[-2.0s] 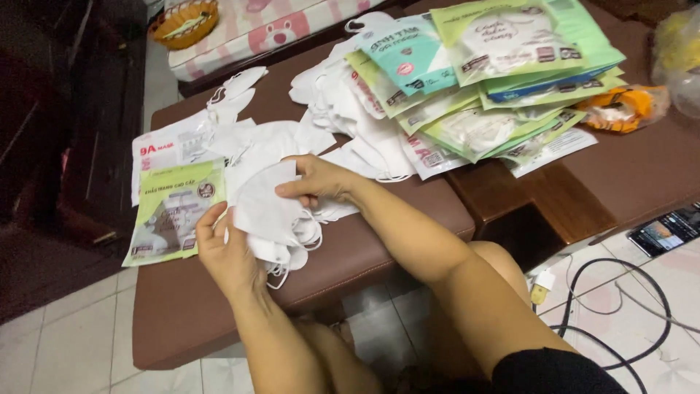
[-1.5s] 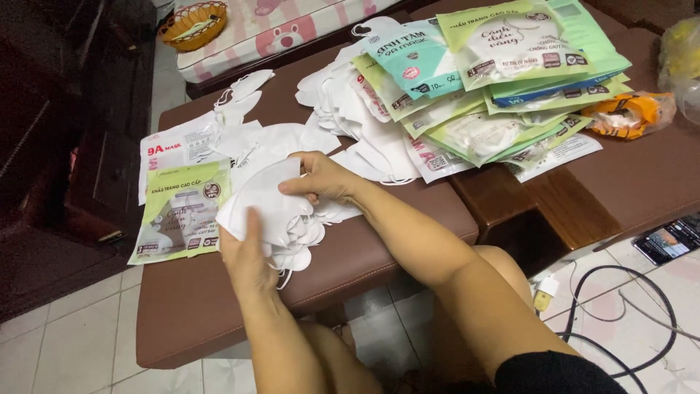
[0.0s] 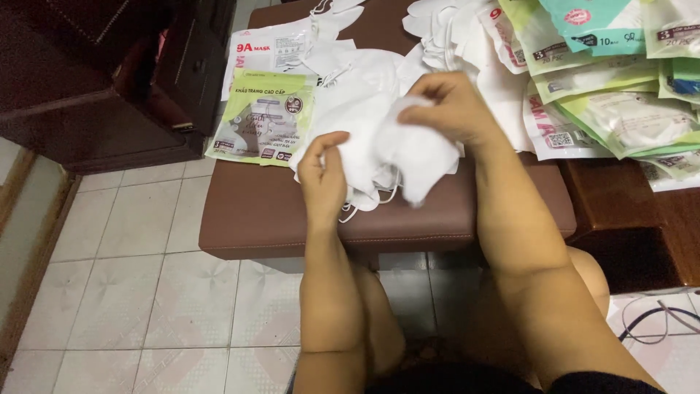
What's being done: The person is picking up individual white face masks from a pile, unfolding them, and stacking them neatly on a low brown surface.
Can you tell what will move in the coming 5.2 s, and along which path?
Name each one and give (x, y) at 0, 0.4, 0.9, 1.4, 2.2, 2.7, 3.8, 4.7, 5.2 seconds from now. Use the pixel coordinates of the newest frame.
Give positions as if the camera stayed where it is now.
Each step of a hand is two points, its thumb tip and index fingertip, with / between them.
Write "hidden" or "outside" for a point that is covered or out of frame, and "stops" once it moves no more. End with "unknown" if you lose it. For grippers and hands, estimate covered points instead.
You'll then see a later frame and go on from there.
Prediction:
stack of white face masks: (352, 153) (364, 158) (341, 137) (348, 141) (335, 143) (347, 142) (362, 157) (309, 137) (338, 146)
white face mask: (418, 148) (380, 162) hidden hidden hidden hidden hidden hidden hidden
white face mask: hidden hidden (428, 137) (381, 135) hidden hidden hidden hidden hidden
white face mask: hidden hidden hidden hidden (423, 137) (439, 111) (370, 146) hidden hidden
left hand: (332, 151)/(345, 137) (362, 144)/(363, 142) (312, 148)/(318, 128) (320, 135)/(327, 124) (319, 137)/(309, 149) (330, 141)/(325, 138) (347, 142)/(343, 145) (277, 142)/(280, 131) (310, 137)/(314, 136)
right hand: (404, 119)/(407, 106) (402, 89)/(390, 87) (432, 115)/(435, 105) (379, 117)/(382, 108) (433, 116)/(434, 109) (435, 97)/(432, 75) (382, 127)/(389, 123) (409, 100)/(417, 94) (411, 120)/(420, 85)

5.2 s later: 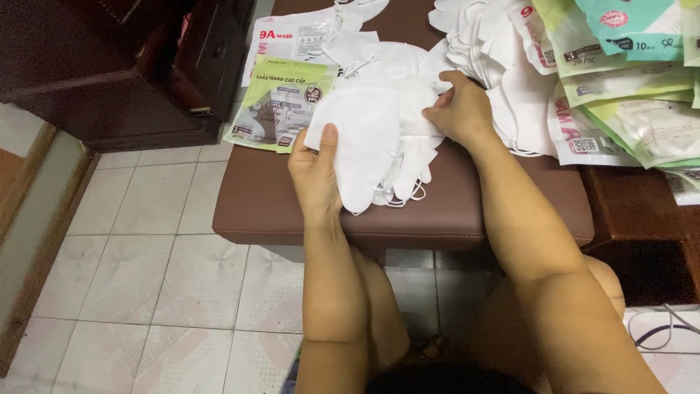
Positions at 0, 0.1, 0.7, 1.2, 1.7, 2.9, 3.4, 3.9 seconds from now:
stack of white face masks: (355, 140) (361, 137) (373, 153) (356, 136) (333, 128) (359, 135) (361, 138) (321, 130)
white face mask: (419, 109) (421, 110) (405, 125) (361, 128) hidden hidden hidden hidden
white face mask: hidden hidden hidden hidden (405, 160) (445, 57) (396, 132) hidden
left hand: (328, 129)/(331, 129) (336, 129)/(336, 126) (376, 144)/(371, 141) (334, 124)/(293, 111) (297, 128)/(287, 127) (339, 139)/(331, 131) (387, 150)/(382, 146) (294, 135)/(246, 131)
right hand: (431, 115)/(442, 80) (428, 111)/(446, 78) (434, 92)/(434, 81) (418, 92)/(417, 91) (406, 150)/(407, 134) (487, 53)/(489, 44) (435, 99)/(431, 90) (403, 143)/(406, 119)

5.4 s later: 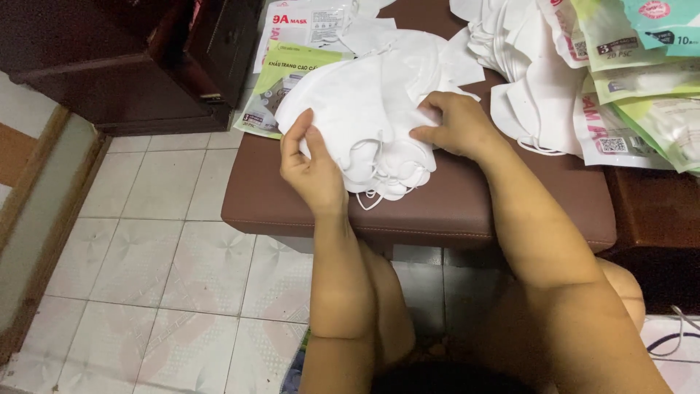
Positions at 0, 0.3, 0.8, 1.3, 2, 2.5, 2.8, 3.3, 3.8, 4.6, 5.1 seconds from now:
stack of white face masks: (334, 118) (328, 112) (354, 121) (336, 114) (341, 125) (325, 115) (328, 114) (327, 115) (371, 124) (328, 112) (378, 128)
white face mask: (409, 126) (440, 59) (363, 116) hidden hidden hidden hidden hidden hidden hidden hidden
white face mask: hidden hidden hidden (406, 133) (391, 83) (325, 108) (327, 110) (326, 110) hidden hidden hidden
white face mask: hidden hidden hidden hidden hidden (401, 122) (405, 121) (434, 44) (378, 110) hidden hidden
white face mask: hidden hidden hidden hidden hidden hidden hidden (419, 127) (422, 122) (426, 114) (382, 117)
left hand: (313, 128)/(310, 111) (308, 126)/(310, 115) (333, 126)/(331, 124) (315, 126)/(308, 110) (311, 116)/(327, 105) (302, 125)/(305, 124) (304, 122)/(307, 121) (304, 127)/(311, 121) (364, 123)/(365, 125) (313, 125)/(321, 124) (366, 124)/(369, 128)
right hand: (418, 135)/(424, 113) (470, 57)/(473, 49) (436, 80)/(441, 78) (417, 120)/(420, 111) (430, 89)/(428, 80) (407, 124)/(416, 100) (403, 133)/(426, 84) (477, 50)/(484, 44) (419, 93)/(418, 89) (455, 87)/(459, 86) (423, 95)/(428, 92)

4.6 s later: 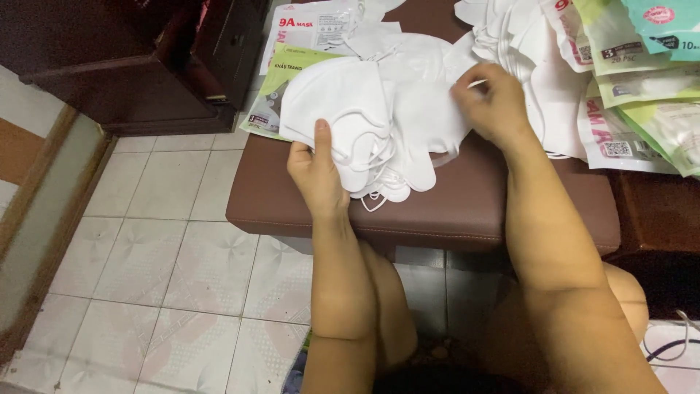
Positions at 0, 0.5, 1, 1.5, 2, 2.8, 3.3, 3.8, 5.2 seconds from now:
stack of white face masks: (334, 115) (382, 131) (317, 116) (332, 118) (353, 124) (389, 138) (368, 132) (372, 126) (347, 113)
white face mask: (430, 118) (387, 120) hidden hidden hidden hidden hidden hidden hidden
white face mask: hidden hidden (410, 147) (423, 128) (430, 87) (398, 130) (371, 127) hidden hidden
left hand: (318, 127)/(326, 126) (371, 127)/(373, 131) (293, 126)/(294, 121) (313, 129)/(313, 116) (344, 127)/(348, 125) (337, 130)/(362, 118) (343, 124)/(344, 122) (362, 120)/(355, 121) (326, 124)/(299, 119)
right hand: (459, 91)/(463, 90) (428, 99)/(433, 96) (419, 138)/(425, 116) (438, 100)/(441, 94) (472, 69)/(464, 67) (428, 96)/(427, 94) (444, 100)/(448, 92) (442, 129)/(455, 115) (449, 84)/(452, 84)

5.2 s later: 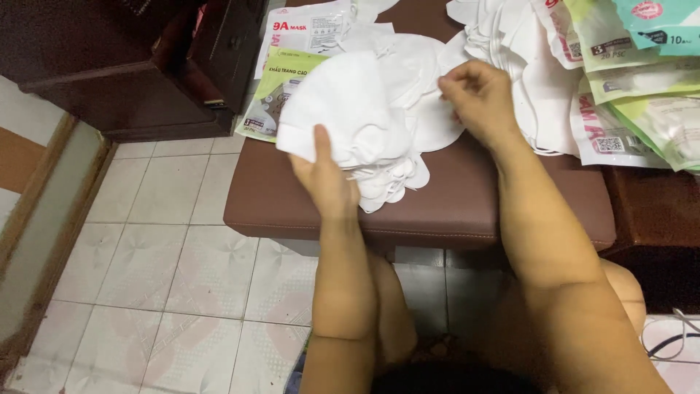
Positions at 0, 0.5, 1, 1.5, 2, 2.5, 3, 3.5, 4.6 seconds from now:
stack of white face masks: (341, 113) (342, 123) (341, 124) (349, 135) (386, 135) (306, 117) (323, 118) (331, 118) (380, 126)
white face mask: (435, 123) (435, 123) (435, 111) (414, 112) (393, 126) (304, 112) (321, 113) hidden hidden
white face mask: hidden hidden hidden hidden hidden (389, 134) (393, 137) (389, 127) (462, 58)
left hand: (320, 123)/(294, 120) (322, 129)/(255, 118) (327, 141)/(334, 124) (345, 136)/(347, 110) (374, 127)/(346, 113) (269, 134)/(274, 126) (293, 132)/(297, 123) (310, 126)/(306, 117) (364, 129)/(370, 106)
right hand: (444, 82)/(446, 81) (446, 120)/(458, 99) (450, 100)/(442, 84) (441, 89)/(439, 67) (415, 106)/(412, 85) (400, 132)/(410, 108) (398, 140)/(401, 128) (384, 143)/(399, 106) (477, 64)/(497, 21)

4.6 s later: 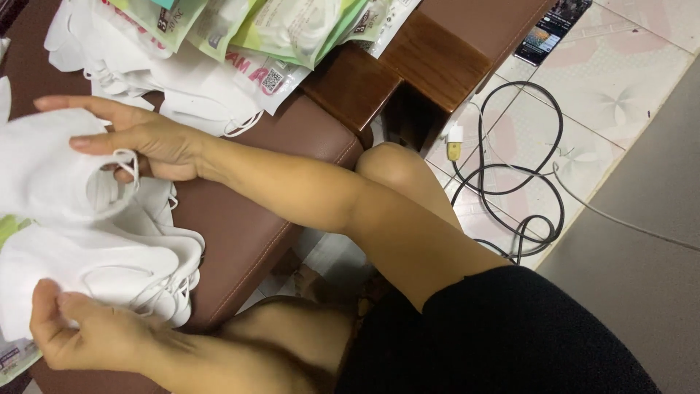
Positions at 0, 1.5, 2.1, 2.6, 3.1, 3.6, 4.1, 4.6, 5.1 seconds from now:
stack of white face masks: (82, 279) hidden (64, 296) (65, 299) (58, 301) (39, 329) (21, 339) (66, 313) outside
white face mask: hidden (98, 224) (45, 175) (53, 287) hidden hidden hidden hidden hidden
white face mask: hidden hidden hidden hidden hidden (122, 233) (103, 197) (61, 287) outside
right hand: (77, 152)/(42, 100) (96, 202)/(111, 195) (80, 179)/(72, 163) (77, 241)/(105, 236) (147, 261)/(134, 258) (112, 211)/(104, 183) (110, 172)/(101, 157) (89, 248)/(92, 238) (172, 249)/(151, 230)

